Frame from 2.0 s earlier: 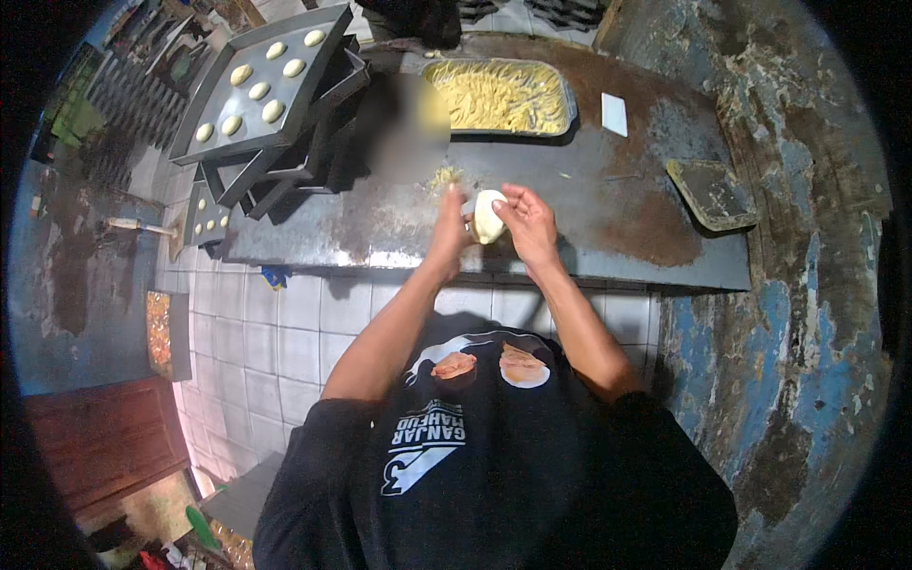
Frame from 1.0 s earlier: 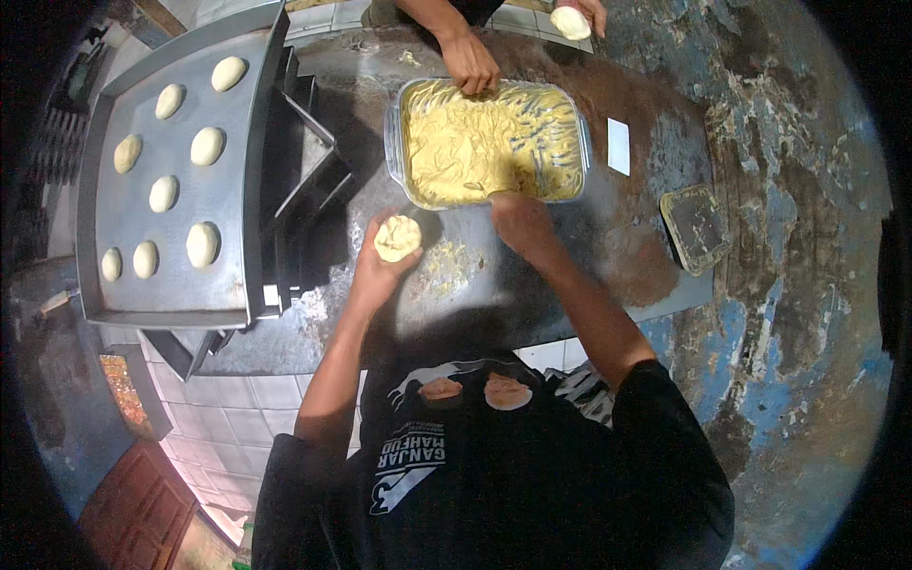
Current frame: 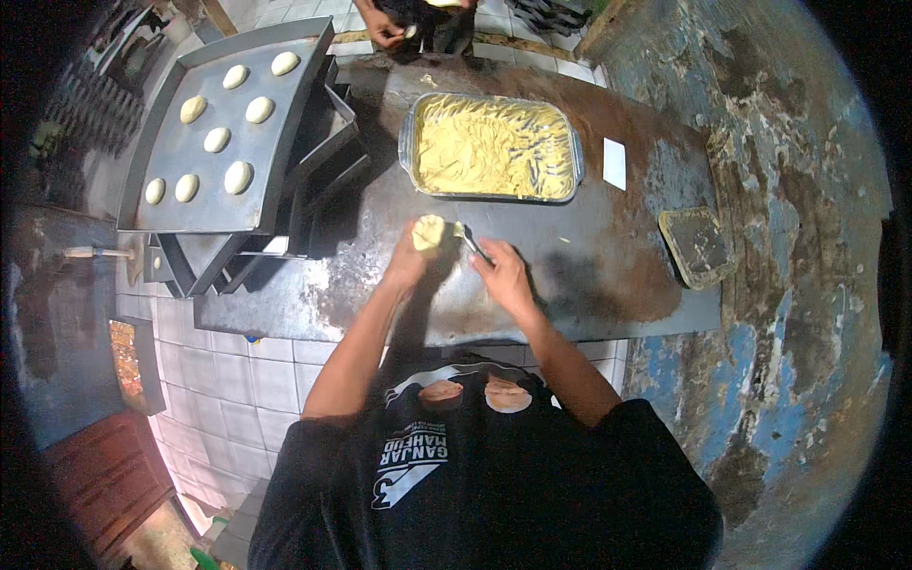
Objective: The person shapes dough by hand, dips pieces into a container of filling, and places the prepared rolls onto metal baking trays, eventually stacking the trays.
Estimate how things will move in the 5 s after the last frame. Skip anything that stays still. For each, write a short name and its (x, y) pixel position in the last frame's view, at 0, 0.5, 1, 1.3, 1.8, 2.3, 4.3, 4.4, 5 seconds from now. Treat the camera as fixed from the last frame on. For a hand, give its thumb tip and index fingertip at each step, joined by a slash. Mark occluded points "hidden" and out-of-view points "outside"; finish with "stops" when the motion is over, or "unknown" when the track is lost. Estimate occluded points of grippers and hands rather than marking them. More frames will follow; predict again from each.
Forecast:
pale dough piece: (428, 231) (486, 285) (493, 330) (464, 337) (406, 354) (396, 363) (427, 360) (420, 370) (352, 345)
left hand: (442, 249)/(436, 224) (505, 319)/(488, 284) (518, 350)/(492, 311) (489, 365)/(469, 328) (423, 360)/(409, 331) (412, 369)/(424, 359) (417, 371)/(400, 312) (416, 367)/(401, 310) (318, 347)/(346, 297)
right hand: (477, 256)/(479, 239) (517, 308)/(528, 268) (536, 337)/(539, 288) (503, 329)/(517, 292) (420, 395)/(408, 377) (420, 371)/(426, 352) (414, 400)/(425, 374) (406, 415)/(414, 392) (339, 403)/(343, 380)

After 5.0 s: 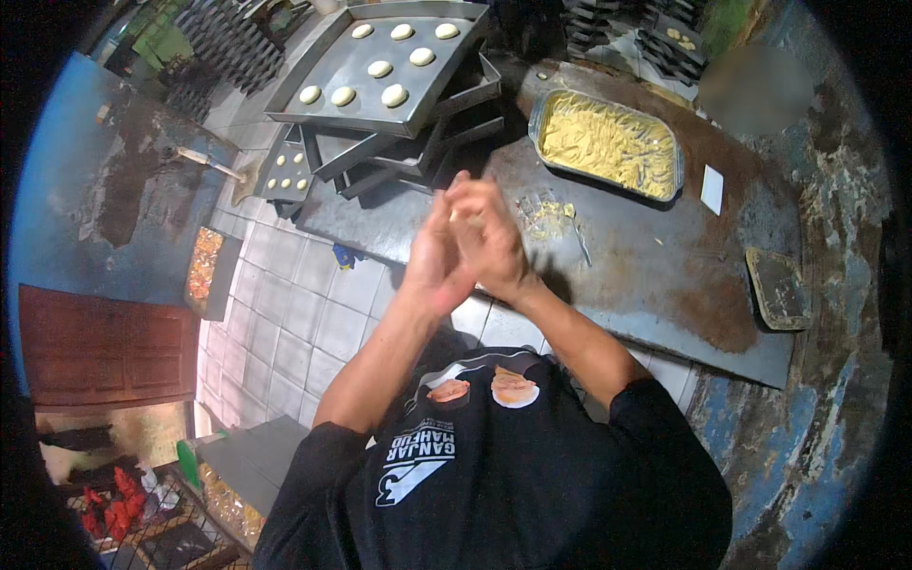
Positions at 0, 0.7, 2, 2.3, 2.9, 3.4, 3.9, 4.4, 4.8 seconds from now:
pale dough piece: (460, 221) (342, 129) (363, 168) (327, 120) (355, 75) (372, 51) stops
left hand: (436, 196)/(471, 176) (337, 136)/(336, 120) (350, 162)/(355, 157) (318, 120)/(322, 113) (260, 139)/(259, 130) (270, 120)/(271, 115) (350, 129)/(346, 96) (364, 134)/(362, 104) (358, 143)/(358, 105)
right hand: (436, 240)/(448, 224) (356, 98)/(345, 113) (373, 142)/(361, 163) (333, 105)/(333, 118) (380, 59)/(393, 46) (366, 37)/(385, 27) (585, 109)/(600, 104) (601, 163)/(599, 153) (443, 53)/(464, 44)

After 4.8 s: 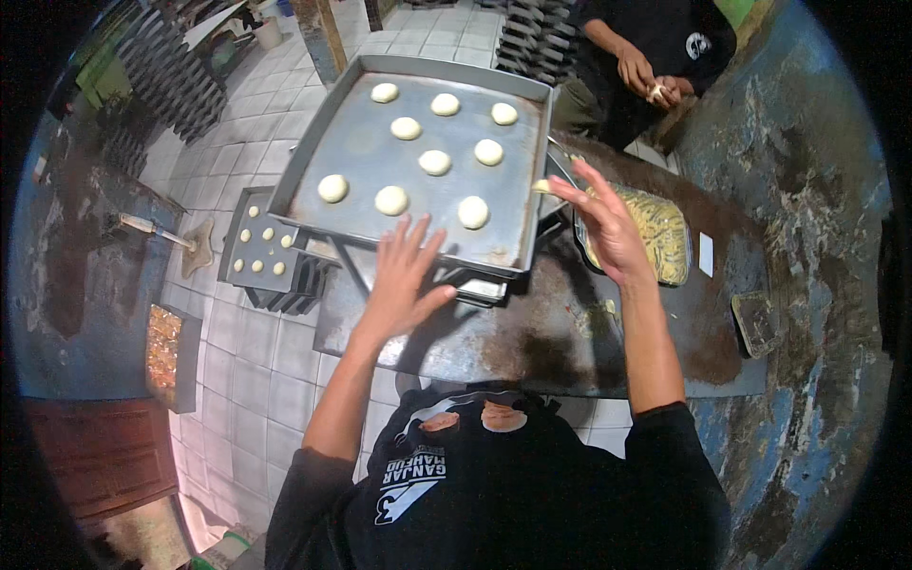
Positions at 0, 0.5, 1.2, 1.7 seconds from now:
left hand: (456, 291)/(444, 233) (294, 387)/(280, 365) (348, 332)/(344, 306) (342, 360)/(335, 333)
right hand: (579, 194)/(572, 166) (423, 166)/(406, 141) (542, 227)/(546, 224) (510, 246)/(522, 220)

